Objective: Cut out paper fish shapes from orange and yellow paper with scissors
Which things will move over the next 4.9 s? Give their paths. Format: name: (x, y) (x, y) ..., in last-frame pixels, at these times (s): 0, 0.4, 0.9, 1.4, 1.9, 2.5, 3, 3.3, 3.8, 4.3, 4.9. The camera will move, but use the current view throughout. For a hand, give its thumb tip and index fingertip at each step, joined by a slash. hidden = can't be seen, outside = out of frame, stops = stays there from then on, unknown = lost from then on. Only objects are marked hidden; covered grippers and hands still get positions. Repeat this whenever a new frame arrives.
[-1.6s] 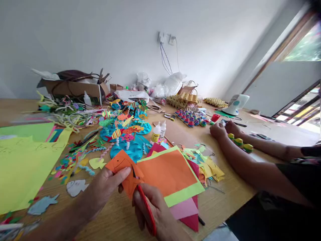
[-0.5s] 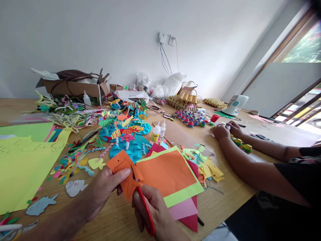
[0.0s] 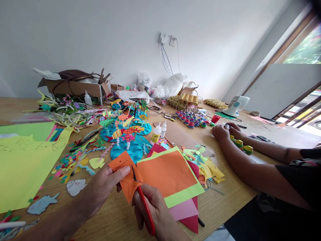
orange paper fish: (126, 173) (126, 174) (125, 173) (126, 175) (126, 178) (126, 178) (126, 180) (125, 180) (126, 182) (127, 182) (126, 186)
right hand: (135, 189)/(137, 209) (136, 189)/(137, 210) (135, 189)/(136, 209) (135, 189)/(135, 210) (135, 188)/(134, 208) (134, 190)/(135, 209) (131, 197)/(139, 211) (132, 197)/(140, 210) (133, 188)/(136, 209) (137, 189)/(137, 209) (133, 194)/(138, 211)

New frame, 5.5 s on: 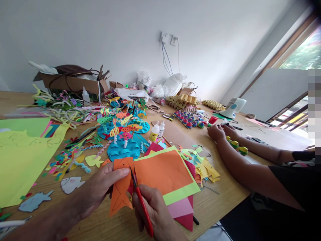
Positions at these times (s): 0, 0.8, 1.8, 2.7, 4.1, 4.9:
red-handled scissors: (141, 199) (141, 200) (141, 200) (140, 200) (142, 204) (145, 168)
orange paper fish: (122, 183) (121, 187) (120, 192) (116, 195) (109, 199) (103, 204)
left hand: (133, 169)/(138, 169) (134, 170)/(135, 174) (133, 172)/(135, 176) (134, 173)/(134, 175) (131, 178)/(127, 186) (123, 193)/(111, 197)
right hand: (132, 191)/(134, 210) (133, 191)/(136, 211) (132, 192)/(139, 212) (132, 193)/(138, 212) (133, 198)/(135, 219) (129, 183)/(136, 175)

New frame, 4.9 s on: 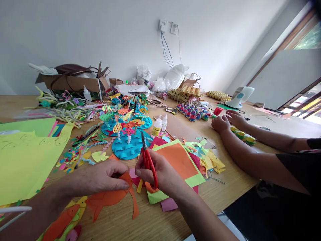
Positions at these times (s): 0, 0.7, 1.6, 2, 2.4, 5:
red-handled scissors: (148, 161) (157, 152) (141, 192) (141, 190) (152, 185) (135, 189)
orange paper fish: (110, 195) (124, 153) (111, 152) (111, 153) (112, 155) (102, 162)
left hand: (128, 185)/(117, 188) (140, 172)/(137, 175) (133, 159)/(136, 168) (134, 160)/(135, 168) (133, 160)/(133, 172) (125, 158)/(129, 167)
right hand: (133, 175)/(140, 168) (142, 154)/(149, 152) (133, 189)/(141, 200) (132, 187)/(141, 200) (137, 178)/(140, 186) (126, 179)/(133, 194)

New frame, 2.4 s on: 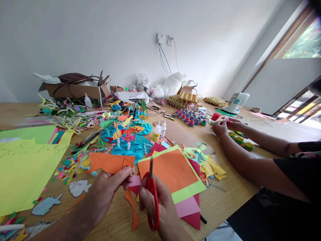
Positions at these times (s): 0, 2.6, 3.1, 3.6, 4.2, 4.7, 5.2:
red-handled scissors: (152, 193) (134, 197) (135, 196) (140, 200) (143, 201) stops
orange paper fish: (112, 163) (102, 170) (103, 170) (107, 168) (111, 166) (112, 166) (113, 164)
left hand: (133, 168)/(133, 180) (124, 166)/(129, 174) (126, 165)/(129, 175) (129, 166)/(132, 179) (131, 168)/(135, 179) (130, 169)/(135, 180) (132, 171)/(138, 180)
right hand: (137, 186)/(140, 194) (126, 187)/(133, 203) (127, 185)/(134, 203) (130, 189)/(139, 206) (134, 196)/(140, 210) stops

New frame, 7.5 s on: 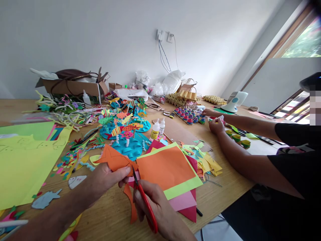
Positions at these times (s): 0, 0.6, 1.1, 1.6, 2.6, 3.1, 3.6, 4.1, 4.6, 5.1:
orange paper fish: (117, 160) (118, 161) (121, 161) (122, 163) (121, 163) (120, 166) (124, 166) (124, 168) stops
left hand: (131, 167)/(127, 180) (131, 173)/(128, 181) (132, 169)/(127, 181) (134, 171)/(131, 181) (132, 172)/(130, 179) (129, 178)/(125, 185) (132, 169)/(126, 182) stops
right hand: (132, 188)/(139, 205) (133, 192)/(139, 206) (134, 192)/(140, 207) (135, 193)/(136, 207) (134, 194)/(139, 208) (135, 197)/(145, 210) (135, 195)/(140, 208) (136, 195)/(141, 209) (135, 194)/(144, 211) (136, 197)/(145, 210)

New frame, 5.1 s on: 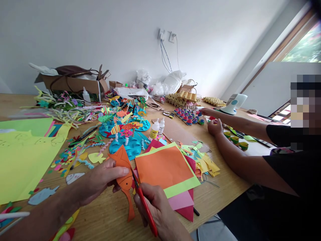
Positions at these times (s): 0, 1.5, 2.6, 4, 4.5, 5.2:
orange paper fish: (123, 168) (124, 169) hidden (125, 175) (125, 179) (124, 181)

